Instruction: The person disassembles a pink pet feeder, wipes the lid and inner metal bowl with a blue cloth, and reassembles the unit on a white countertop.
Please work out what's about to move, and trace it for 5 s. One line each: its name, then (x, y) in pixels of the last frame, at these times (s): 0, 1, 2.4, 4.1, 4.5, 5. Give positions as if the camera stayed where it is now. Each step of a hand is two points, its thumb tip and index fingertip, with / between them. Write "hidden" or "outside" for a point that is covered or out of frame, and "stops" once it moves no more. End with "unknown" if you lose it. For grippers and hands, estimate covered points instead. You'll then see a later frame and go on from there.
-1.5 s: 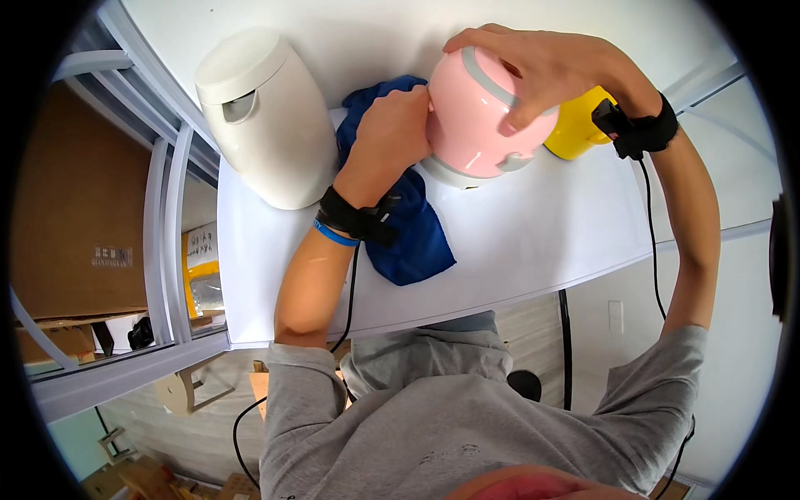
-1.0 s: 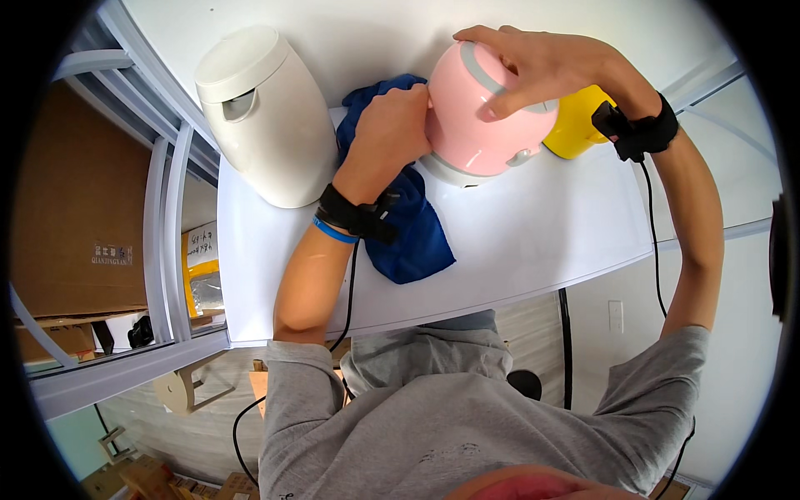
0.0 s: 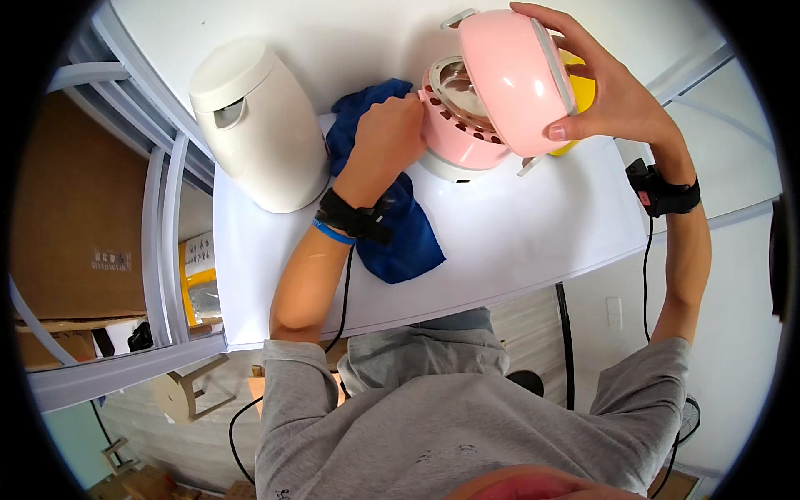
pink domed lid with grey handle and clips: (515, 82) (489, 82) (420, 61) (414, 125) (415, 148) (423, 87)
pink perforated feeder base with metal bowl: (461, 129) (463, 173) (499, 98) hidden (521, 80) (521, 80)
blue cloth: (398, 209) (398, 209) (398, 209) (516, 87) (434, 128) (463, 104)
left hand: (419, 129)/(413, 112) (462, 135)/(495, 63) (438, 86)/(421, 61) (398, 143)/(404, 125) (394, 138)/(421, 132) (418, 107)/(456, 56)
right hand: (547, 142)/(505, 9) (494, 158)/(535, 18) (503, 115)/(498, 60) (528, 91)/(546, 39) (440, 174)/(438, 143) (444, 140)/(457, 109)

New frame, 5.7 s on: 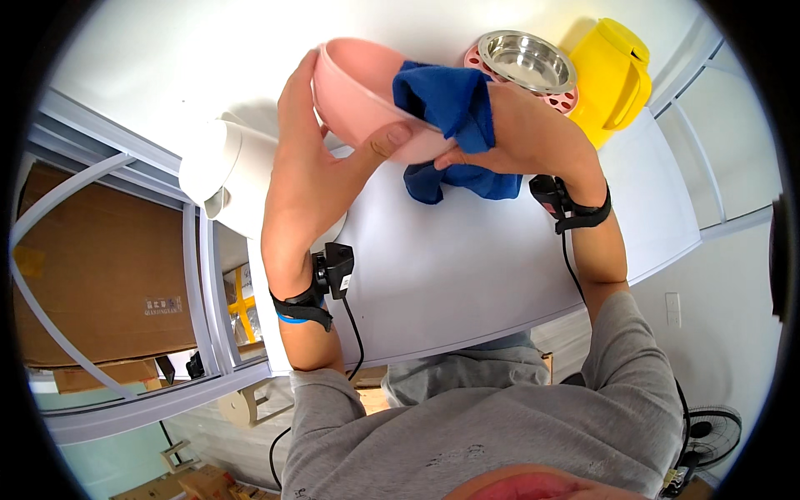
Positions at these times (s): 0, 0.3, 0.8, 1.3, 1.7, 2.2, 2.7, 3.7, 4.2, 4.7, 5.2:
pink domed lid with grey handle and clips: (375, 102) (362, 91) (398, 109) (396, 102) (380, 91) (350, 89) (359, 97) (391, 103) (430, 89) (388, 100) (406, 122)
blue cloth: (452, 122) (438, 115) (432, 121) (424, 144) (420, 130) (451, 115) (399, 71) (441, 126) (492, 169) (452, 158) (479, 177)
left hand: (399, 136)/(327, 51) (405, 111)/(324, 29) (392, 102)/(366, 49) (340, 82)/(337, 46) (333, 79)/(323, 42) (354, 89)/(318, 39) (360, 86)/(322, 39) (417, 117)/(361, 41) (435, 184)/(365, 26) (413, 195)/(336, 28) (427, 227)/(377, 51)
right hand: (444, 166)/(459, 123) (422, 183)/(416, 105) (446, 213)/(415, 137) (454, 194)/(406, 129) (476, 133)/(419, 114) (498, 94)/(458, 57) (424, 144)/(388, 83) (450, 117)/(423, 71) (449, 110)/(428, 38) (452, 163)/(399, 101) (451, 142)/(408, 93)

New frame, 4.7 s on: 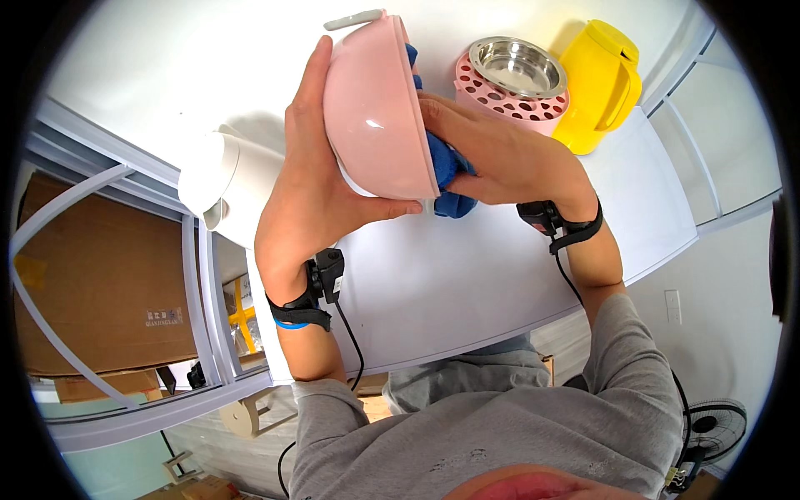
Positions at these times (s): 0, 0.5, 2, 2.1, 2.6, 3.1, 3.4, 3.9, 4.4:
pink domed lid with grey handle and clips: (379, 110) (397, 132) (378, 118) (364, 119) (382, 130) (346, 117) (385, 128) (347, 118) (370, 131)
blue cloth: (444, 165) (469, 184) (451, 172) (454, 175) (451, 142) (450, 165) (467, 141) (445, 166) (456, 208)
left hand: (407, 203)/(326, 40) (421, 234)/(367, 61) (393, 212)/(336, 58) (388, 208)/(327, 56) (407, 227)/(342, 51) (383, 213)/(301, 54) (404, 226)/(350, 57) (380, 205)/(304, 52) (391, 220)/(326, 61)
right hand: (445, 170)/(390, 110) (443, 150)/(398, 103) (432, 157)/(408, 106) (437, 176)/(409, 125) (426, 120)/(414, 54) (454, 164)/(416, 117) (446, 104)/(431, 52) (457, 163)/(418, 114) (436, 166)/(400, 131)

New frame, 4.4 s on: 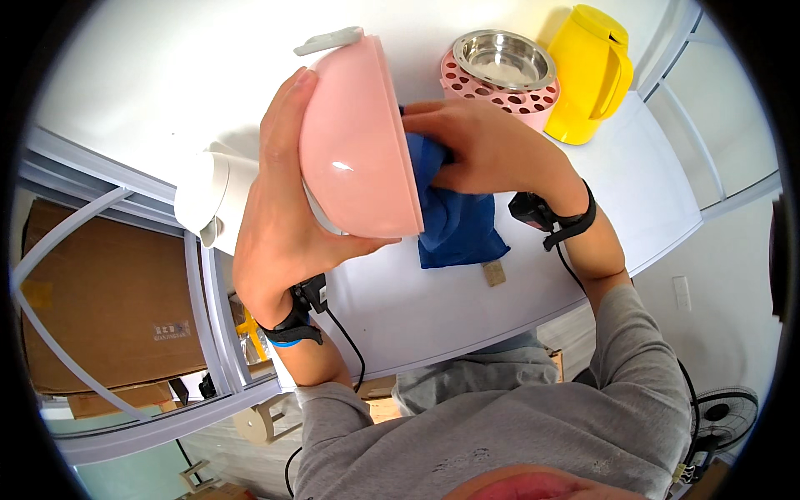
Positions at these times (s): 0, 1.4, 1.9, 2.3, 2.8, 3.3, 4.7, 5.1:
pink domed lid with grey handle and clips: (356, 140) (383, 140) (403, 146) (372, 143) (399, 152) (407, 151) (381, 149) (362, 145)
blue cloth: (450, 210) (461, 225) (474, 207) (457, 203) (473, 233) (482, 174) (465, 200) (454, 218)
left hand: (385, 226)/(305, 75) (404, 228)/(326, 63) (413, 231)/(346, 58) (400, 232)/(321, 66) (417, 246)/(348, 70) (426, 246)/(353, 62) (406, 243)/(333, 68) (387, 230)/(316, 77)
right hand: (427, 168)/(389, 136) (431, 159)/(394, 118) (434, 121)/(410, 54) (451, 184)/(393, 139) (456, 155)/(391, 115) (443, 137)/(410, 63) (472, 169)/(404, 171) (447, 178)/(383, 175)

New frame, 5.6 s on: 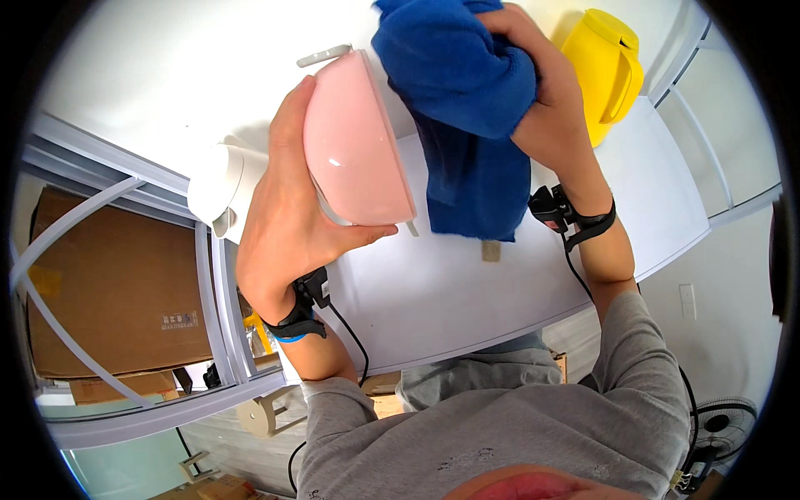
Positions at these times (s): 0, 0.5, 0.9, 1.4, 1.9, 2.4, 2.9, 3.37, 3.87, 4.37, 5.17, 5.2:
pink domed lid with grey handle and clips: (354, 142) (382, 157) (339, 131) (287, 106) (328, 139) (357, 171) (330, 86) (304, 110) (316, 141) (349, 184) (375, 188) (376, 189)
blue cloth: (465, 106) (448, 101) (422, 116) (422, 139) (442, 111) (461, 94) (402, 190) (455, 184) (460, 158) (462, 112) (472, 175) (475, 181)
left hand: (382, 226)/(316, 81) (395, 240)/(342, 80) (384, 201)/(294, 66) (375, 170)/(201, 78) (384, 232)/(206, 97) (390, 273)/(294, 85) (369, 183)/(295, 72) (378, 195)/(209, 83) (374, 235)/(191, 108) (372, 285)/(305, 112) (376, 269)/(351, 115) (378, 269)/(356, 116)
right hand: (455, 98)/(456, 33) (439, 107)/(432, 40) (446, 173)/(418, 146) (452, 139)/(421, 125) (450, 124)/(417, 78) (452, 104)/(467, 17) (470, 199)/(426, 197) (475, 157)/(426, 158) (481, 127)/(434, 117) (495, 89)/(457, 82) (475, 134)/(409, 69) (470, 137)/(409, 77)

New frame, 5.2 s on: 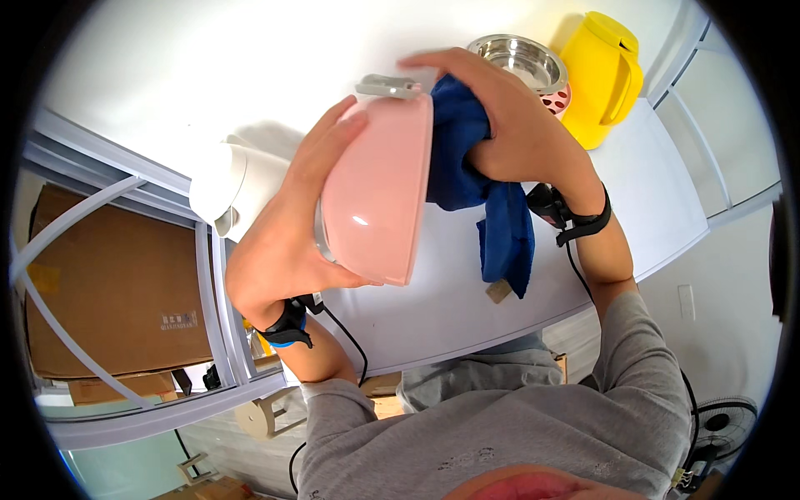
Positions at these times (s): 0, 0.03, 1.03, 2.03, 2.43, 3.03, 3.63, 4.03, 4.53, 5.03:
pink domed lid with grey handle and clips: (379, 187) (380, 188) (402, 188) (405, 186) (379, 188) (404, 177) (398, 172) (392, 172) (396, 179) (408, 179)
blue cloth: (475, 175) (477, 182) (459, 189) (431, 136) (418, 152) (438, 140) (439, 139) (442, 146) (431, 151) (444, 147)
left hand: (379, 268)/(357, 114) (381, 268)/(361, 115) (378, 185)/(373, 119) (378, 158)/(360, 109) (369, 150)/(329, 97) (380, 154)/(363, 98) (380, 147)/(358, 96) (372, 143)/(358, 91) (374, 146)/(353, 104) (386, 154)/(348, 113)
right hand: (477, 134)/(414, 70) (473, 137)/(413, 77) (427, 142)/(393, 121) (464, 130)/(399, 81) (427, 157)/(376, 92) (443, 130)/(397, 91) (447, 125)/(396, 109) (458, 129)/(404, 132) (446, 146)/(387, 116) (445, 132)/(404, 108)

